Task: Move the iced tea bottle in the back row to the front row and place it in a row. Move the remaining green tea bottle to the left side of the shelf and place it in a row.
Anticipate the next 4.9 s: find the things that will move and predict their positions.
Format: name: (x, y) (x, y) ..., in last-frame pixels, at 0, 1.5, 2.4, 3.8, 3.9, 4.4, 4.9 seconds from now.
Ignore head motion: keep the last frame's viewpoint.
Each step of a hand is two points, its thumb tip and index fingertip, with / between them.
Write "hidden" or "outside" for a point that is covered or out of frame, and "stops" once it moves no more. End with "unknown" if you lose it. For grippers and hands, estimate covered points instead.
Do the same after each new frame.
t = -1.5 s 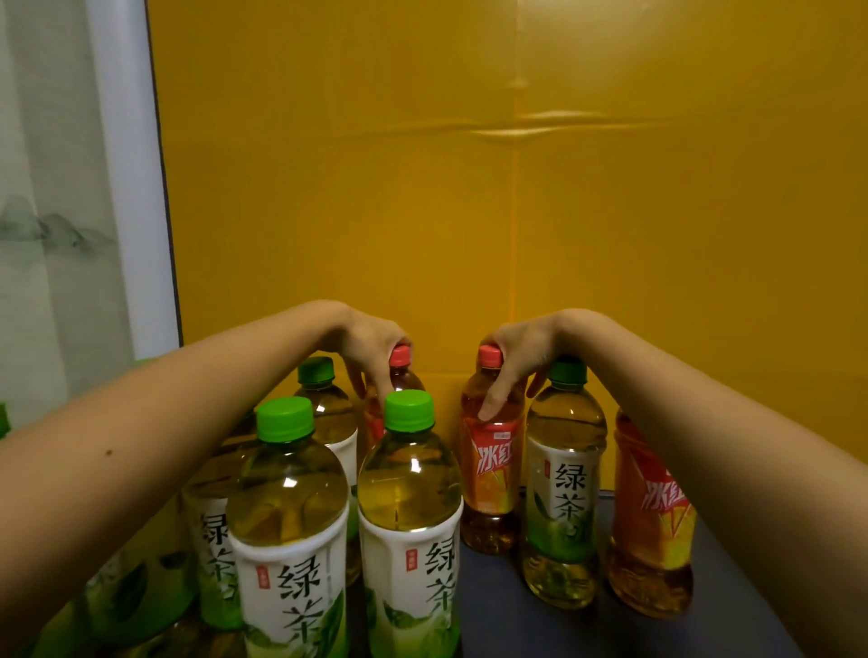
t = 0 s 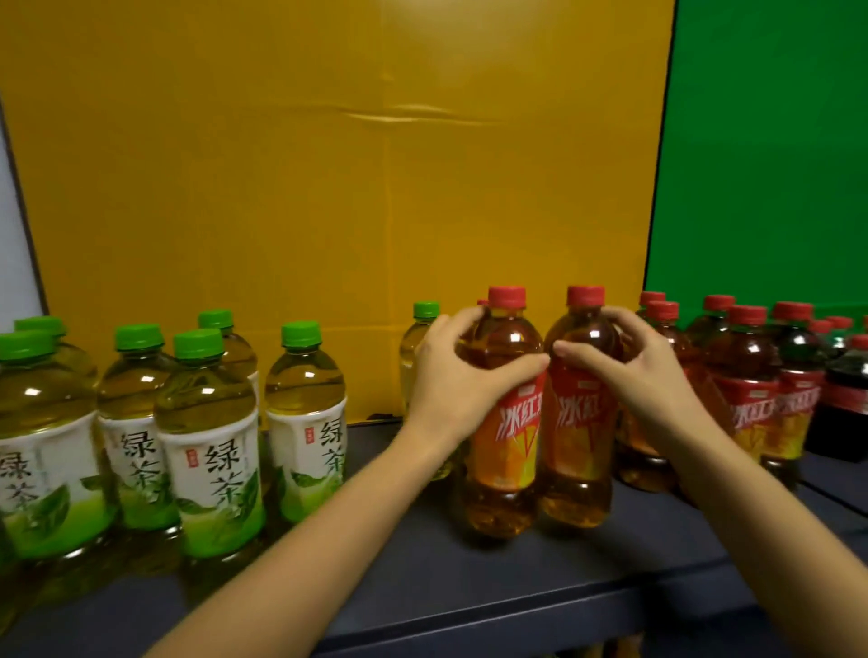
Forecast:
green tea bottle: (420, 373) (429, 389) (429, 389) (408, 347) stops
green tea bottle: (305, 427) (312, 427) (364, 393) (348, 372) stops
green tea bottle: (212, 454) (212, 454) (212, 454) (270, 447) (306, 433) (426, 416) (438, 412)
green tea bottle: (144, 434) (144, 434) (144, 434) (155, 449) (154, 447) (178, 443) (214, 444)
iced tea bottle with red cap: (505, 411) (532, 411) stops
left hand: (554, 360)/(499, 309) (348, 488)/(279, 433) (382, 428)/(336, 388) (184, 499)/(114, 465) (197, 500)/(107, 464) (221, 493)/(142, 465) (264, 486)/(215, 453)
right hand: (558, 345)/(573, 305) (413, 426)/(447, 378) (409, 430)/(445, 387) (229, 521)/(264, 444) (272, 503)/(299, 433) (392, 466)/(416, 416) (403, 463)/(442, 406)

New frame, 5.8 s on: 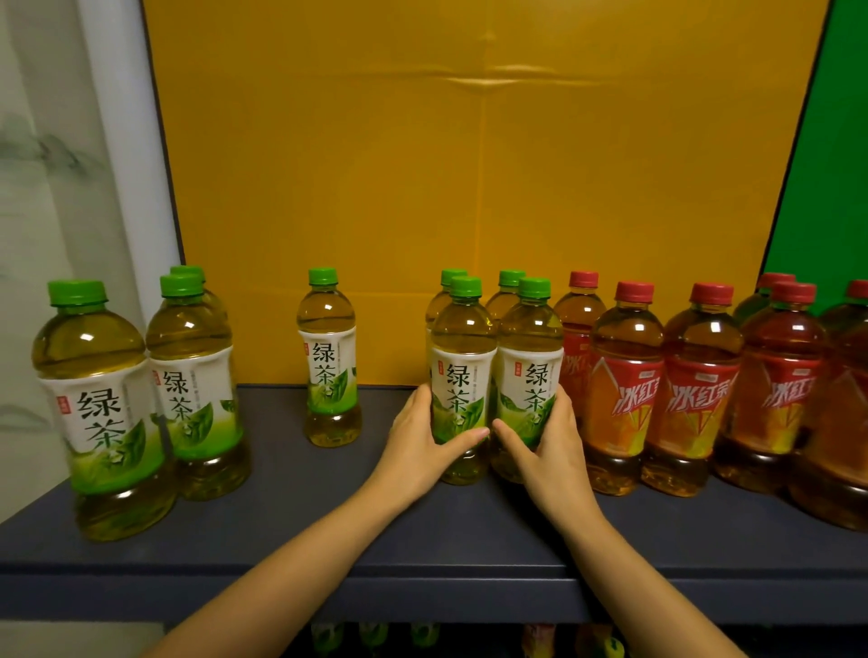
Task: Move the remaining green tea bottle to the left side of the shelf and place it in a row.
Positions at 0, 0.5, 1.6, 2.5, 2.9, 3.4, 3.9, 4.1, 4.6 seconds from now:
green tea bottle: (328, 357) (328, 357) (362, 351) (378, 356) (377, 353) (328, 352) stops
green tea bottle: (195, 387) (195, 387) (212, 379) (315, 360) (341, 354) (315, 355) stops
green tea bottle: (203, 292) (203, 292) (203, 292) (203, 292) (203, 292) (203, 292) (185, 352) (188, 354) (277, 368)
left hand: (489, 431)/(455, 391) (293, 414)/(273, 388) (256, 433)/(175, 380) (338, 406)/(299, 367) (360, 403)/(324, 369) (244, 432)/(254, 414) (165, 467)/(99, 415) (164, 461)/(115, 421) (163, 468)/(122, 430)
right hand: (491, 423)/(536, 368) (435, 444)/(463, 363) (337, 399)/(384, 363) (359, 400)/(412, 360) (362, 398)/(417, 351) (309, 411)/(328, 362) (165, 414)/(223, 363) (171, 407)/(222, 367) (255, 426)/(306, 366)

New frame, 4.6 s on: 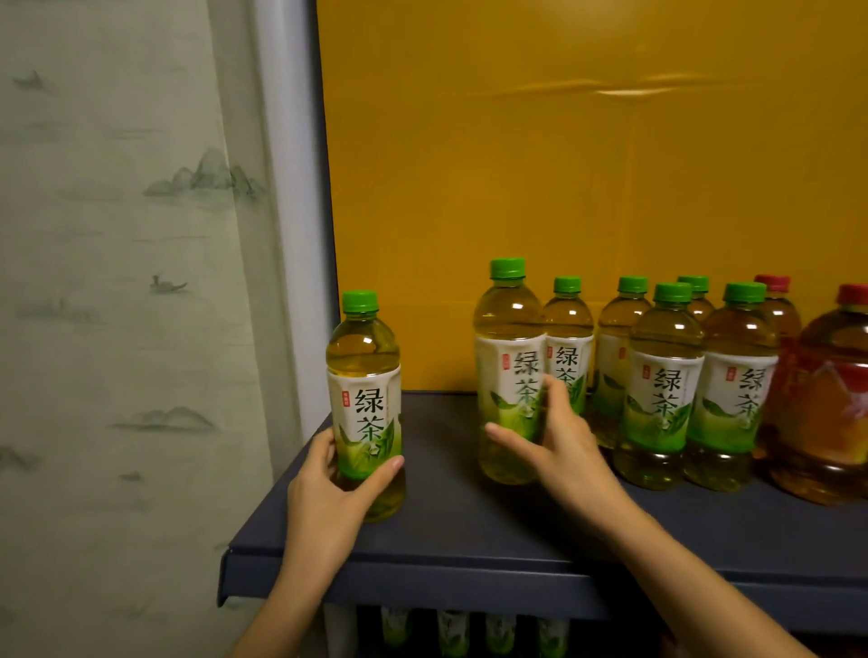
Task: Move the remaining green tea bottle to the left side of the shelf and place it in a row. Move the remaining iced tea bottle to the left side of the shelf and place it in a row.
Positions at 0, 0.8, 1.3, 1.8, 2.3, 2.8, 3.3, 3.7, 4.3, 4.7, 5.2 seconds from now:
green tea bottle: (510, 372) (580, 386) (578, 383) (587, 383) stops
green tea bottle: (365, 404) (500, 382) (510, 380) stops
left hand: (401, 464)/(370, 428) (525, 437)/(482, 397) (537, 433)/(488, 390) (617, 424)/(596, 419) outside outside outside outside outside outside outside
right hand: (484, 426)/(517, 370) (554, 422)/(604, 391) (558, 421)/(604, 392) (755, 499)/(746, 469) outside outside outside outside outside outside outside

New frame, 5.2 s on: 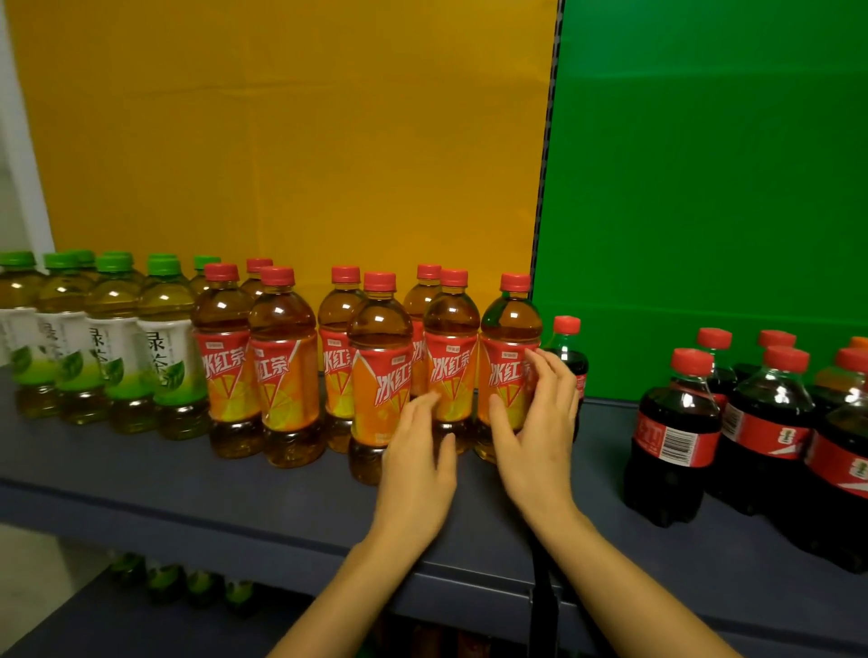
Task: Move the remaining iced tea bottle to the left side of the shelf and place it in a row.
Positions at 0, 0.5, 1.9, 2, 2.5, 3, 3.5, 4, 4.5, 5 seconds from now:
iced tea bottle with red cap: (285, 366) (285, 366) (285, 366) (285, 366) (285, 366) (285, 366) (285, 366) (288, 362) (306, 355) (322, 346)
iced tea bottle with red cap: (339, 357) (339, 357) (375, 365) (377, 370) (436, 387) (442, 386) stops
iced tea bottle with red cap: (380, 377) (379, 377) (523, 395) stops
iced tea bottle with red cap: (423, 305) (423, 305) (423, 305) (423, 305) (423, 305) (423, 305) (423, 305) (423, 305) (412, 338) (411, 339)
left hand: (448, 423)/(444, 381) (350, 417)/(319, 363) (399, 405)/(361, 372) (403, 412)/(363, 374) (466, 437)/(429, 375) (460, 429)/(437, 370) (282, 399)/(243, 364) (309, 409)/(255, 363) (323, 396)/(275, 359) (340, 387)/(294, 352)
right hand: (493, 389)/(525, 345) (340, 408)/(387, 354) (477, 434)/(526, 387) (480, 436)/(530, 387) (474, 439)/(531, 391) (474, 431)/(533, 381) (423, 404)/(413, 376) (355, 356)/(408, 319) (374, 367)/(423, 338) (384, 378)/(436, 353)

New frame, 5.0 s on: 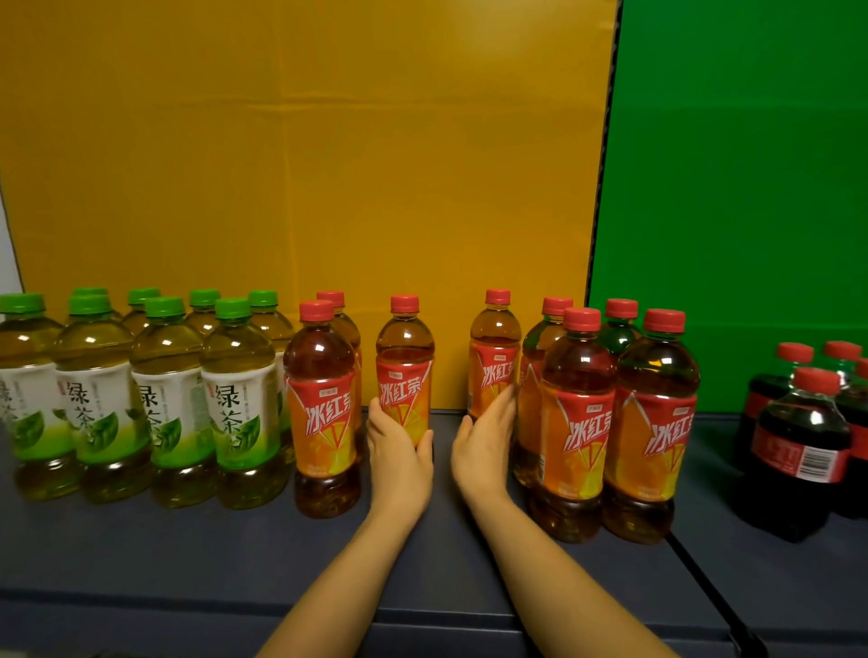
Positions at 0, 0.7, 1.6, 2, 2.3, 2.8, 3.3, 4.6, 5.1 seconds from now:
iced tea bottle with red cap: (323, 408) (323, 408) (323, 408) (323, 408) (321, 409) (433, 420) (484, 412) stops
iced tea bottle with red cap: (404, 384) (410, 378) (423, 382) (437, 320) stops
iced tea bottle with red cap: (342, 328) (342, 328) (342, 328) (342, 328) (342, 328) (342, 328) (330, 381) (420, 408) (419, 411)
iced tea bottle with red cap: (494, 369) (482, 377) (482, 382) (481, 317) stops
left hand: (429, 427)/(370, 392) (434, 421)/(386, 389) (441, 423)/(405, 386) (357, 464)/(360, 438) (287, 491)/(283, 464) (315, 491)/(298, 464) (366, 408)/(297, 370) (455, 444)/(407, 391) (465, 458)/(393, 374)
right hand: (467, 412)/(519, 381) (453, 419)/(514, 388) (457, 422)/(518, 393) (412, 453)/(430, 394) (283, 467)/(348, 406) (396, 464)/(451, 427) (441, 459)/(503, 421) (450, 452)/(527, 402) (643, 436)/(696, 362)

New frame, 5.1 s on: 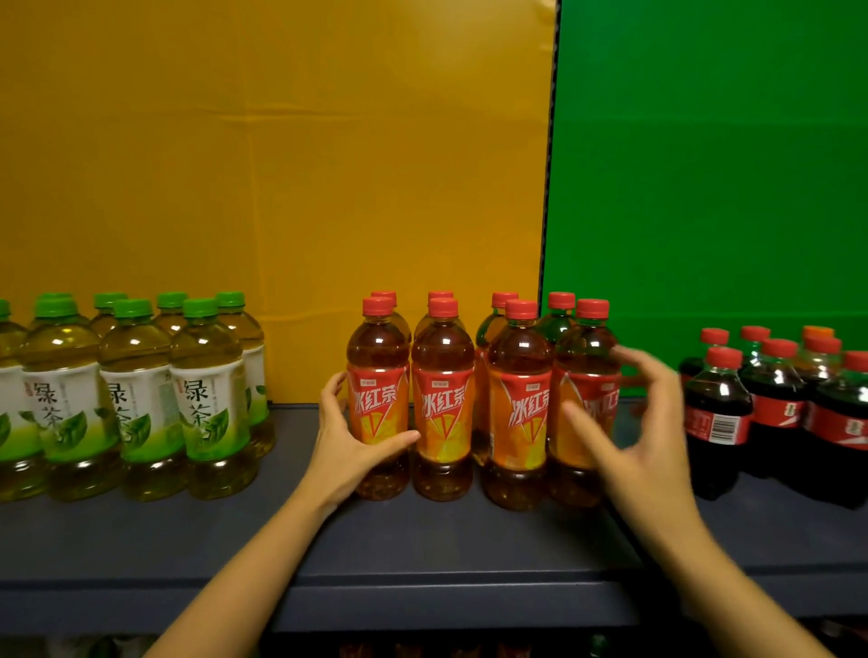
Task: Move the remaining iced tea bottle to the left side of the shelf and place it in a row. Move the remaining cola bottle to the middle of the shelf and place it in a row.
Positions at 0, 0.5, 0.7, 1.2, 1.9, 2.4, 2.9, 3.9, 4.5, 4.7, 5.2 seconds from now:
iced tea bottle with red cap: (586, 403) (583, 402) (575, 402) (567, 400) stops
small cola bottle: (713, 421) (713, 421) (713, 421) (713, 421) (713, 421) (709, 420) (666, 402) (654, 394) (654, 388) stops
left hand: (421, 437)/(356, 365) (423, 452)/(391, 387) (428, 447)/(391, 387) (429, 450)/(390, 388) (440, 431)/(420, 391) (667, 451)/(629, 397) (622, 418)/(564, 382) (624, 421)/(574, 388) (627, 422)/(578, 390) (626, 420)/(577, 389) (623, 421)/(572, 381)
right hand: (562, 403)/(608, 340) (534, 433)/(558, 378) (530, 432)/(556, 376) (526, 429)/(549, 375) (634, 434)/(650, 395) (684, 450)/(726, 395) (651, 428)/(677, 385) (644, 431)/(671, 387) (647, 418)/(676, 379) stops

